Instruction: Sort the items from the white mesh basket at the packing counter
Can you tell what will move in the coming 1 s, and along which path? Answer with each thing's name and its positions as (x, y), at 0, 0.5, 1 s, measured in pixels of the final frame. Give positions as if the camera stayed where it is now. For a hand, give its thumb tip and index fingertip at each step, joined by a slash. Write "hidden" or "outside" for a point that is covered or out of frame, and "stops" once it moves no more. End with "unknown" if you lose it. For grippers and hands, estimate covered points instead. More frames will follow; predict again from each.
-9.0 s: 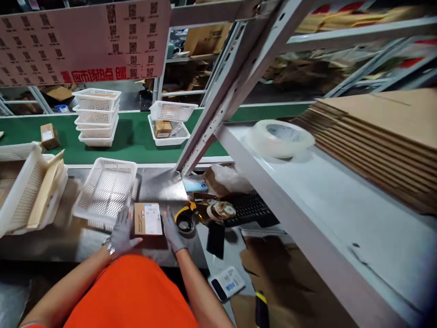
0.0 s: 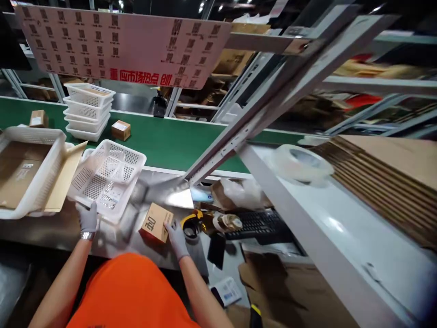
left hand: (92, 202)/(77, 199) (102, 199)/(96, 188) (101, 199)/(96, 191)
right hand: (162, 221)/(165, 214) (158, 212)/(165, 198) (161, 219)/(170, 210)

